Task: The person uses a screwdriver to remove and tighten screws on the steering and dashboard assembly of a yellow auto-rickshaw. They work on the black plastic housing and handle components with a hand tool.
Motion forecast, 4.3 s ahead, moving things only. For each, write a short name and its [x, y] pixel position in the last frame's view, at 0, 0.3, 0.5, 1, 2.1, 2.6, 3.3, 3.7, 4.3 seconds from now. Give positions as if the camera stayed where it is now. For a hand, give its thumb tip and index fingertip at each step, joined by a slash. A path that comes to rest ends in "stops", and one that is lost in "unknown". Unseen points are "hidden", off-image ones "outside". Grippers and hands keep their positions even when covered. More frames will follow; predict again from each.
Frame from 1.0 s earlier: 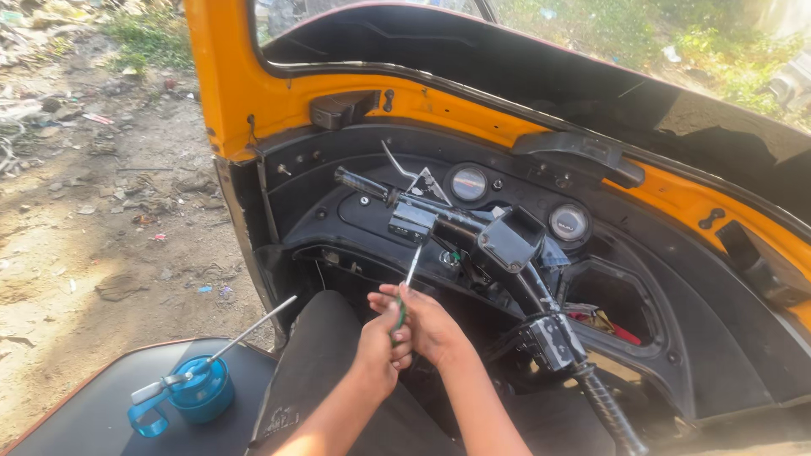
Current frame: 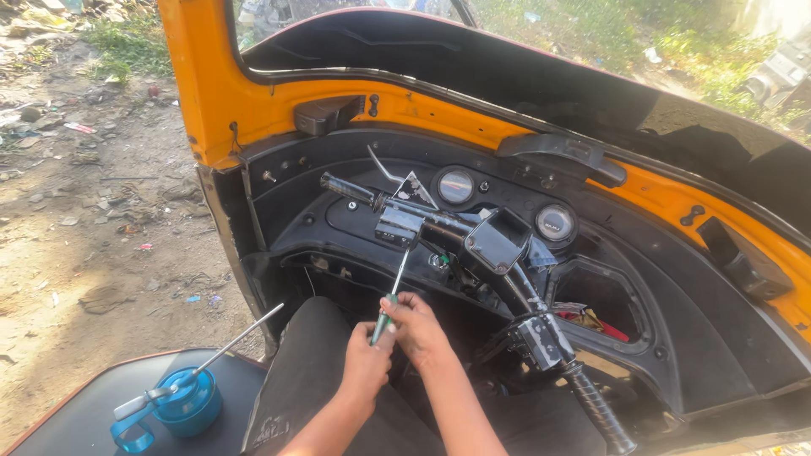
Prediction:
green-handled screwdriver: [393, 296] [388, 299] [389, 303] [385, 297] [377, 311] [340, 311] [347, 311] [347, 312] [446, 370]
black plastic switch housing: [395, 234] [395, 234] [395, 234] [395, 234] [395, 234] [413, 247] [418, 255] stops
left hand: [385, 323]/[387, 333] [373, 315]/[388, 334] [369, 313]/[385, 334] [367, 307]/[386, 335] [376, 348]/[379, 352] [345, 347]/[347, 352] [348, 344]/[351, 352] [347, 344]/[350, 351] [439, 424]/[438, 408]
right hand: [387, 301]/[391, 297] [392, 299]/[378, 297] [388, 296]/[385, 300] [386, 305]/[378, 304] [397, 315]/[388, 313] [416, 273]/[424, 280] [414, 293]/[407, 298] [470, 249]/[468, 244] [432, 380]/[426, 383]

